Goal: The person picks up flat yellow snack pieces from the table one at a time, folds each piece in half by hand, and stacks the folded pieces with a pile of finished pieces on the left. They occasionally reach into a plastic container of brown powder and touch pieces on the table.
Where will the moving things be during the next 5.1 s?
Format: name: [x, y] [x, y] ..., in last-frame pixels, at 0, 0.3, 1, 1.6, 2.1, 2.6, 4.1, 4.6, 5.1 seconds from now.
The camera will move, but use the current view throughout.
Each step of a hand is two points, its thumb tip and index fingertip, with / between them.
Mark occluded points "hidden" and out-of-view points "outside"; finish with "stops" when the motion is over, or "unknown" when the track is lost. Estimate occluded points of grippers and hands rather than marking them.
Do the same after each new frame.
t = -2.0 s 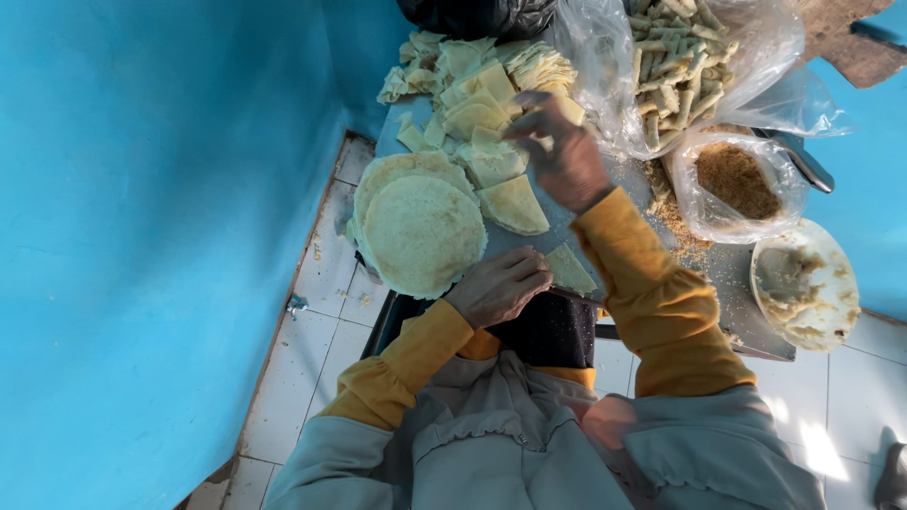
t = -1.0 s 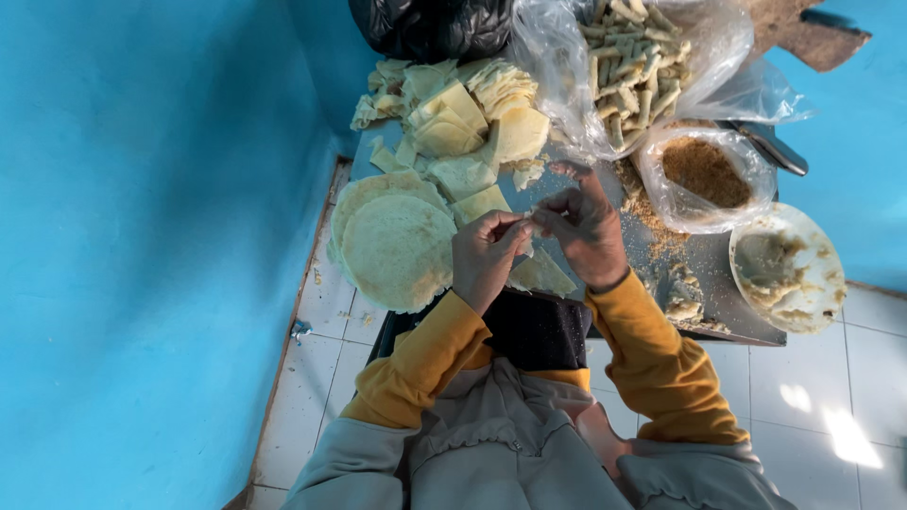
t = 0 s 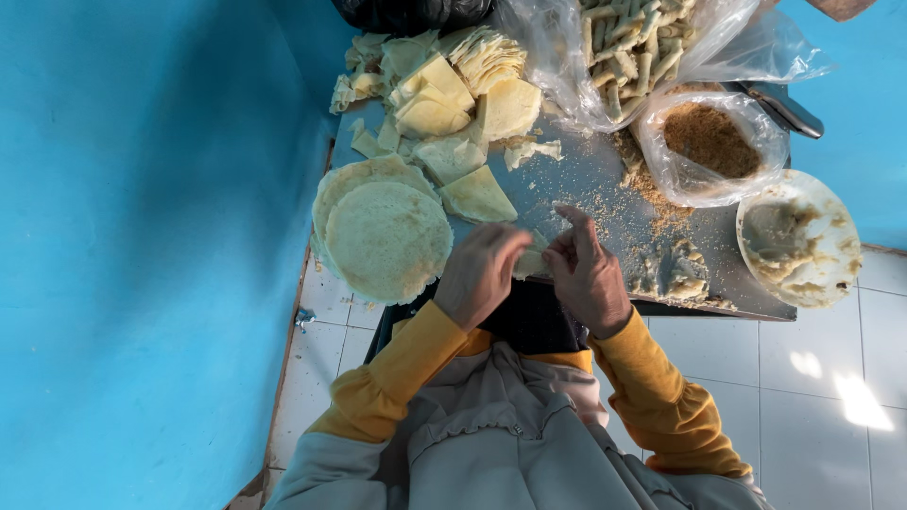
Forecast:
left hand: [518, 251]/[525, 239] [514, 282]/[529, 268] [516, 282]/[522, 269] [513, 282]/[523, 272] [514, 282]/[523, 271] [514, 282]/[525, 268] [518, 280]/[529, 266] [519, 262]/[528, 250] [522, 250]/[518, 248]
right hand: [550, 255]/[563, 210] [561, 247]/[576, 212] [675, 124]/[674, 101] [580, 229]/[589, 206] [552, 270]/[541, 255] [576, 264]/[572, 244] [553, 272]/[546, 253] [542, 251]/[544, 210] [542, 247]/[544, 200]

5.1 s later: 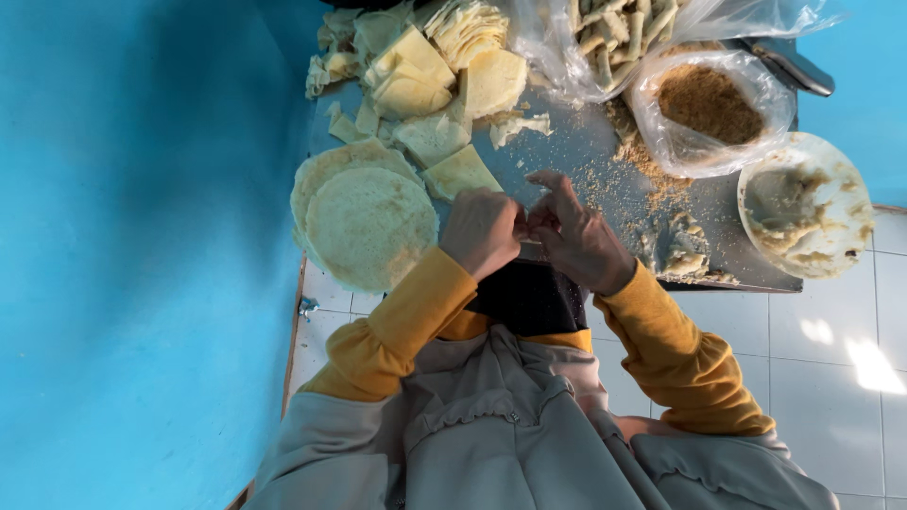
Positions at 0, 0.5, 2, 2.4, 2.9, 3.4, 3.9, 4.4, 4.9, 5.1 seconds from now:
triangular pale yellow pastry wrapper: [524, 231] [530, 223] [526, 223] [528, 227] [517, 209] [517, 206] hidden hidden hidden hidden
triangular pale yellow pastry wrapper: hidden hidden hidden hidden hidden hidden [464, 176] [479, 163] [535, 227] [541, 241]
left hand: [516, 231]/[512, 228] [513, 247]/[515, 235] [510, 253]/[514, 234] [513, 258]/[508, 231] [475, 206]/[471, 164] [466, 208]/[468, 159] [435, 192]/[434, 136] [465, 225]/[469, 188] [517, 272]/[526, 238] [520, 271]/[527, 251]
right hand: [535, 227]/[535, 177] [540, 236]/[543, 199] [537, 244]/[540, 205] [537, 254]/[542, 208] [565, 238]/[536, 188] [532, 211]/[533, 156] [491, 192]/[482, 133] [500, 150]/[506, 117] [596, 250]/[594, 224] [728, 282]/[699, 235]

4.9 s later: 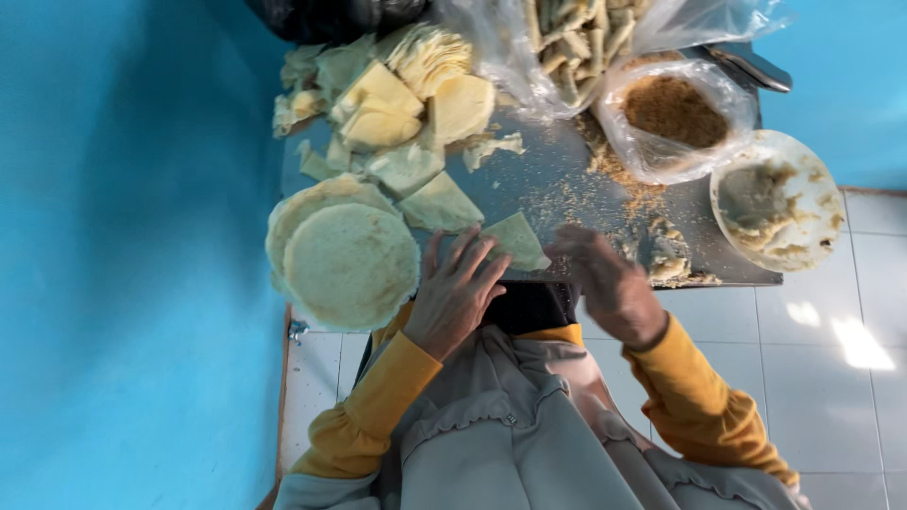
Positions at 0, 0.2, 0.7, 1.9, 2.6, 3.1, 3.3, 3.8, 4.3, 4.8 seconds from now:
triangular pale yellow pastry wrapper: [514, 244] [522, 257] [522, 257] [533, 254] [528, 254] [528, 254] [528, 254] [528, 254] [527, 250] [521, 249]
left hand: [502, 289]/[507, 255] [504, 287]/[509, 268] [504, 288]/[510, 266] [513, 282]/[520, 264] [505, 282]/[512, 266] [507, 285]/[510, 267] [511, 280]/[511, 263] [513, 279]/[512, 269] [514, 270]/[507, 264] [505, 277]/[508, 267]
right hand: [576, 262]/[571, 239] [707, 281]/[674, 239] [673, 308]/[645, 272] [535, 252]/[529, 230] [581, 250]/[561, 242] [623, 82]/[628, 64] [623, 80]/[625, 61] [531, 242]/[537, 229] [553, 282]/[549, 263] [556, 271]/[547, 258]

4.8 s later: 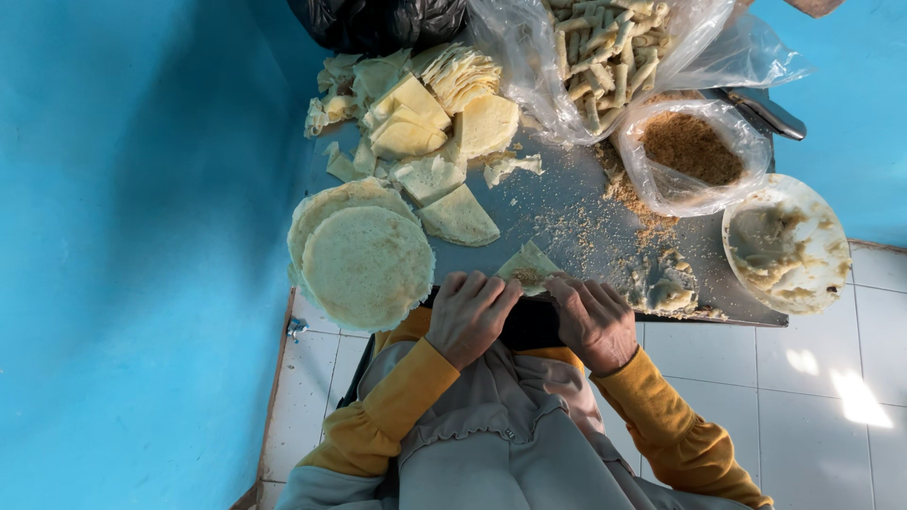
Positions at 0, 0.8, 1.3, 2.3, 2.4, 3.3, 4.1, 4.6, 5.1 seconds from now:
triangular pale yellow pastry wrapper: [529, 269] [531, 268] [526, 259] [529, 250] [530, 248] [518, 238] hidden hidden hidden
thin ragged pastry wrapper: hidden hidden hidden hidden hidden hidden [447, 208] [468, 208] [464, 195]
left hand: [510, 294]/[514, 285] [519, 299]/[522, 276] [519, 265]/[513, 256] [514, 276]/[516, 261] [512, 265]/[512, 257] [501, 274]/[494, 236] [470, 276]/[467, 237] [477, 274]/[463, 233] [468, 249]/[471, 205]
right hand: [560, 294]/[553, 280] [547, 297]/[555, 265] [533, 262]/[538, 209] [541, 274]/[543, 237] [542, 261]/[546, 224] [531, 243]/[527, 192] [466, 217]/[462, 175] [480, 195]/[485, 169] [481, 198]/[482, 160]

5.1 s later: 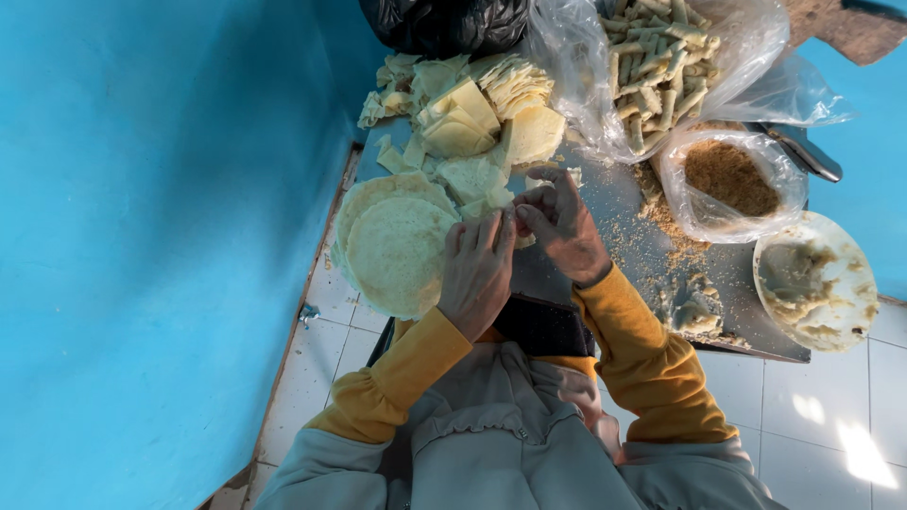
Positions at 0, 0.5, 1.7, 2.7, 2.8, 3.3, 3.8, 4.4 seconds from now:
thin ragged pastry wrapper: [503, 201] [514, 197] [569, 283] stops
left hand: [501, 253]/[509, 211] [492, 253]/[499, 215] [536, 317]/[551, 285] [537, 314]/[561, 289] [537, 316]/[562, 291] [533, 315]/[561, 290] [531, 314]/[557, 289] [531, 307]/[548, 290]
right hand: [519, 205]/[524, 169] [516, 197]/[524, 158] [693, 358]/[681, 312] [596, 295]/[569, 257] [594, 290]/[573, 252] [589, 294]/[565, 255] [593, 286]/[572, 249] [709, 219]/[674, 215]

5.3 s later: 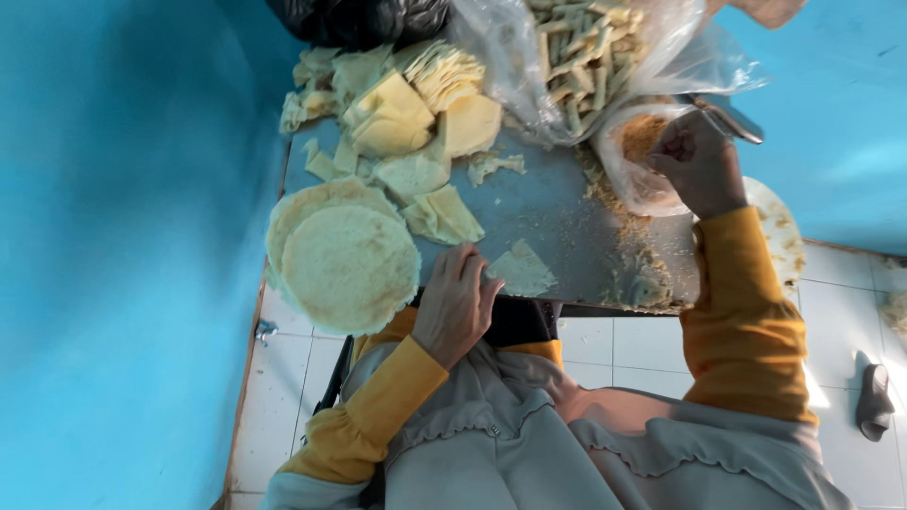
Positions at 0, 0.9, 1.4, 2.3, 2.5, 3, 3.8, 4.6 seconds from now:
thin ragged pastry wrapper: [520, 269] [522, 268] [523, 269] [519, 255] [520, 254] [520, 253] [520, 258] [513, 236]
left hand: [499, 283]/[483, 265] [505, 278]/[499, 275] [502, 297]/[516, 274] [510, 288]/[515, 270] [511, 279]/[514, 267] [503, 278]/[508, 266] [500, 271]/[503, 258] [477, 242]/[463, 196]
right hand: [636, 147]/[647, 133] [546, 271]/[545, 261] [561, 272]/[545, 247] [531, 272]/[553, 242] [531, 274]/[532, 248] [530, 275]/[535, 252] [531, 264]/[533, 233] [539, 286]/[526, 224]

